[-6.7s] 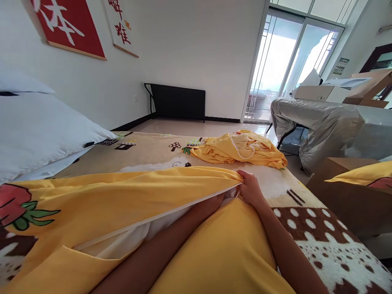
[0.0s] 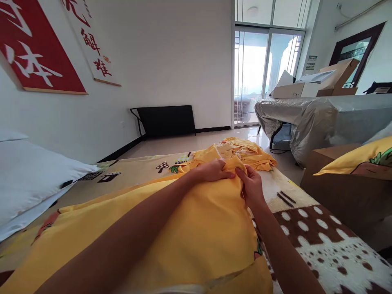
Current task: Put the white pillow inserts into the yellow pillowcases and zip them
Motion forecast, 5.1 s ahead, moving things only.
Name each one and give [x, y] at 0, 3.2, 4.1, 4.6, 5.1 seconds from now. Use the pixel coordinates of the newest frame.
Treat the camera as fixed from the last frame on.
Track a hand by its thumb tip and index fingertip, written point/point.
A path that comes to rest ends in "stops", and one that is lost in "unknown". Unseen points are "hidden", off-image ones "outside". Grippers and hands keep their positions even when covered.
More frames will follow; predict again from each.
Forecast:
yellow zippered pillowcase: [178, 229] [132, 219] [106, 238] [82, 231] [90, 248]
white pillow insert: hidden [125, 228] [147, 243] [164, 245] [156, 259]
left hand: [235, 176]/[225, 173] [100, 186]/[70, 210] unknown
right hand: [236, 170]/[238, 168] [225, 193]/[223, 191] [188, 252]/[203, 238] [216, 267]/[222, 261] [212, 230]/[215, 230]

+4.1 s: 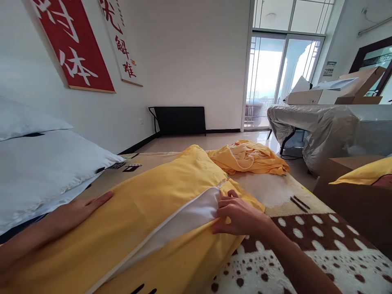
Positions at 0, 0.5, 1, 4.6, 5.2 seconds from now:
yellow zippered pillowcase: [147, 212] [133, 203] [135, 219] [161, 216] [161, 217]
white pillow insert: [178, 222] [193, 225] [183, 237] [212, 217] [223, 225]
right hand: [212, 234]/[223, 225] [235, 251]/[240, 247] [231, 219]/[233, 220] [258, 216]/[253, 210] [258, 216]/[253, 211]

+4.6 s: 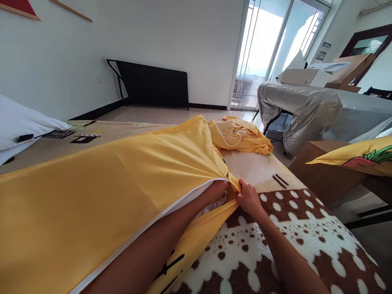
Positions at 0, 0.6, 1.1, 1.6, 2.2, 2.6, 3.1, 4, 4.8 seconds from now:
white pillow insert: [193, 198] [205, 205] [206, 206] [209, 204] [198, 210] [173, 208] [187, 201] [184, 206] [184, 207]
left hand: [224, 192]/[232, 189] [224, 184]/[228, 188] [224, 185]/[230, 186] [234, 185]/[234, 182] [228, 195]/[228, 200] [233, 191]/[238, 194] [234, 183]/[236, 188] [235, 193]/[240, 195] [235, 189]/[241, 186]
right hand: [242, 196]/[237, 190] [242, 195]/[237, 190] [241, 195]/[237, 191] [240, 194]/[236, 190] [242, 191]/[238, 187] [237, 183]/[236, 180] [242, 192]/[240, 190] [237, 185]/[238, 189] [241, 189]/[238, 188]

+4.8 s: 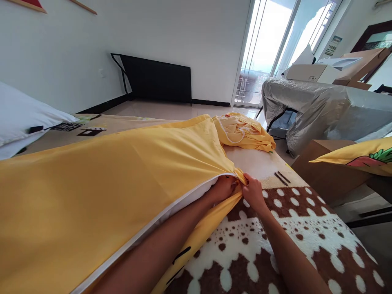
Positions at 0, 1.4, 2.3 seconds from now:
white pillow insert: [187, 199] [184, 208] [183, 209]

